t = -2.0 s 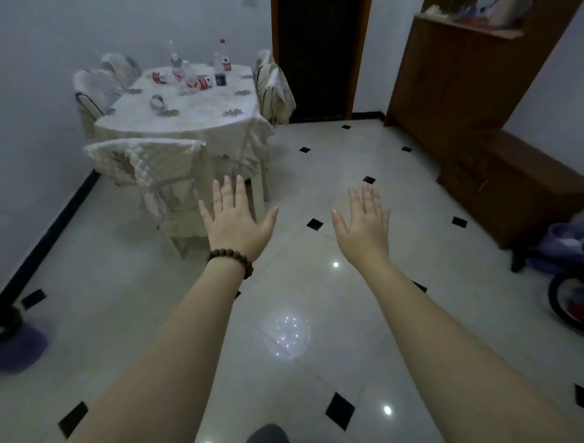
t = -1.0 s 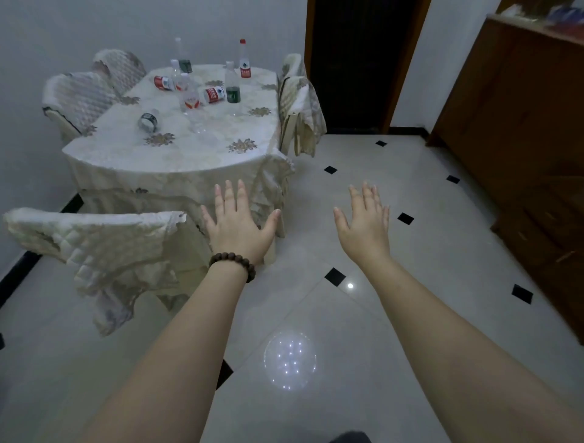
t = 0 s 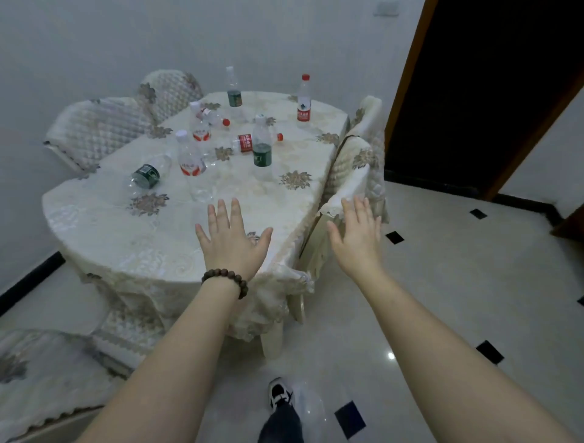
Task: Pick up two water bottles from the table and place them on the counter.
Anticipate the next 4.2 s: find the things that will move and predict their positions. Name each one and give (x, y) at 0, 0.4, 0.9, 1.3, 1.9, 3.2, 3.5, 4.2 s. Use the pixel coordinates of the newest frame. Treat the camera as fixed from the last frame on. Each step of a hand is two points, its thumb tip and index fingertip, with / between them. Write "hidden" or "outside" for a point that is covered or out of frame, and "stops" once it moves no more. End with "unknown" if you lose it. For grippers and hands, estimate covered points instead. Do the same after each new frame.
white-capped bottle with red and white label: (193, 167) (193, 167) (193, 167) (193, 161) (237, 113) outside hidden hidden
small green-label water bottle: (262, 149) (262, 149) (262, 149) (262, 149) (281, 117) outside hidden hidden
left hand: (267, 226)/(232, 197) (228, 179)/(195, 165) (216, 162)/(174, 161) (209, 158)/(190, 164) (251, 118)/(233, 112) outside unknown
right hand: (331, 219)/(346, 197) (275, 162)/(281, 148) (263, 151)/(277, 133) (254, 150)/(274, 127) (273, 122)/(286, 106) outside unknown

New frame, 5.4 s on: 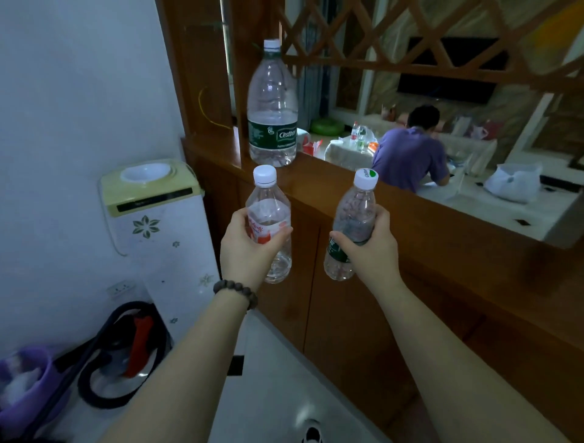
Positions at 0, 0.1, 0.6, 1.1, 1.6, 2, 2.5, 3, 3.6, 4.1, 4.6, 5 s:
white-capped bottle with red and white label: (269, 224) (273, 191) (275, 137) (284, 142) (285, 142) (284, 142) (284, 142) (284, 142) hidden hidden hidden hidden
small green-label water bottle: (351, 225) (346, 187) (323, 130) (308, 132) (305, 131) (306, 132) (306, 132) hidden hidden hidden hidden hidden
left hand: (290, 226)/(262, 208) (293, 189)/(266, 174) (290, 131)/(269, 122) (296, 137)/(275, 129) (298, 136)/(275, 129) (294, 137)/(269, 131) (260, 157)/(234, 145) (141, 227)/(90, 230) unknown
right hand: (332, 233)/(364, 204) (330, 194)/(356, 172) (311, 135)/(329, 120) (302, 139)/(313, 127) (300, 138)/(307, 127) (306, 134)/(320, 121) (276, 156)/(280, 138) (169, 211)/(166, 193) unknown

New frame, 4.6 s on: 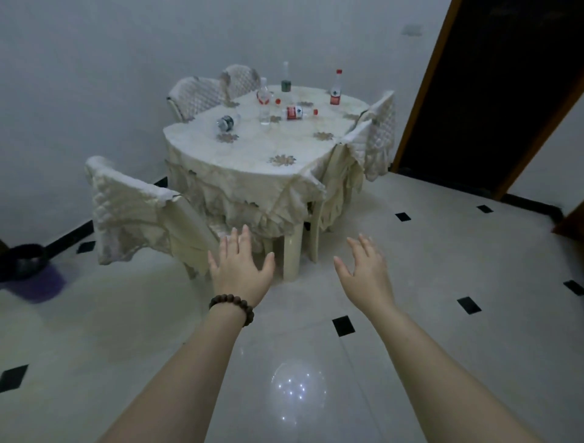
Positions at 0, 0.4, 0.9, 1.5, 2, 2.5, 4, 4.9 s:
small green-label water bottle: (227, 122) (227, 122) (227, 122) (227, 122) (227, 122) (231, 114) (318, 119) (460, 378)
white-capped bottle with red and white label: (264, 100) (264, 100) (264, 100) (264, 100) (264, 100) (263, 99) (345, 129) outside
left hand: (269, 250)/(243, 223) (251, 189)/(228, 173) (225, 135)/(209, 124) (231, 111)/(218, 103) (239, 118)/(222, 107) (237, 115)/(226, 115) (320, 127)/(314, 120) (416, 400)/(453, 376)
right hand: (336, 255)/(349, 237) (304, 187)/(312, 175) (260, 140)/(267, 133) (264, 115)/(269, 111) (261, 103)/(274, 94) (258, 104)/(264, 97) (332, 132)/(347, 130) outside

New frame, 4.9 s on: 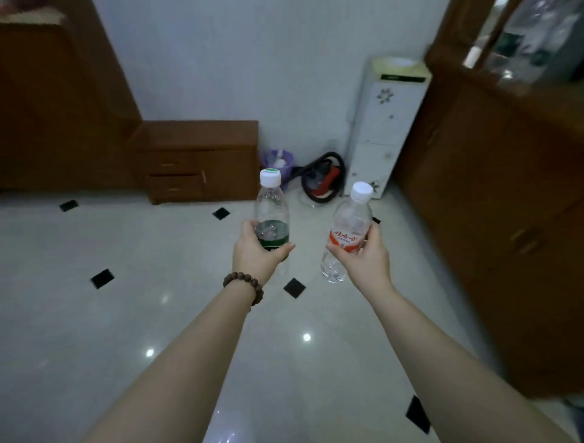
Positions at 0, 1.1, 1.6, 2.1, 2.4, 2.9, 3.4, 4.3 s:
small green-label water bottle: (271, 219) (445, 139) (478, 89) (527, 46) (536, 42) (541, 45) (539, 50) (542, 44)
white-capped bottle with red and white label: (347, 233) (525, 173) (541, 103) (576, 55) (576, 47) (561, 52) (559, 56) (563, 42)
left hand: (295, 243)/(267, 226) (452, 159)/(435, 146) (486, 107)/(468, 97) (531, 64)/(516, 53) (538, 61)/(528, 49) (540, 65)/(530, 54) (526, 77)/(518, 68) (501, 67)/(488, 58)
right hand: (327, 244)/(352, 227) (503, 178)/(533, 172) (520, 110)/(551, 103) (557, 61)/outside (558, 54)/(583, 47) (546, 60)/(568, 50) (540, 75)/(555, 73) (518, 67)/(525, 63)

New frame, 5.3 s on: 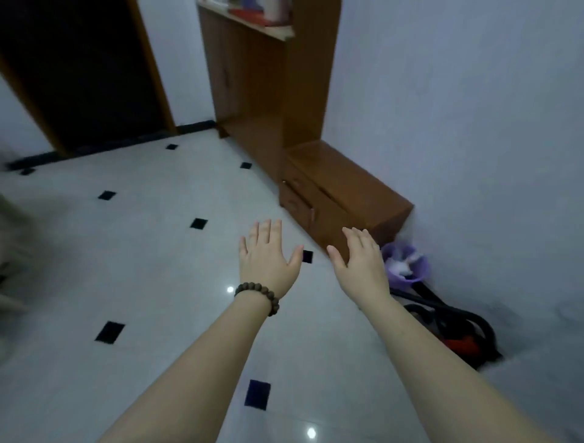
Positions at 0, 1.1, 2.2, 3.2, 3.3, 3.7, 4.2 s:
left hand: (299, 242)/(276, 215) outside outside outside outside outside outside
right hand: (331, 247)/(345, 229) outside outside outside outside outside outside

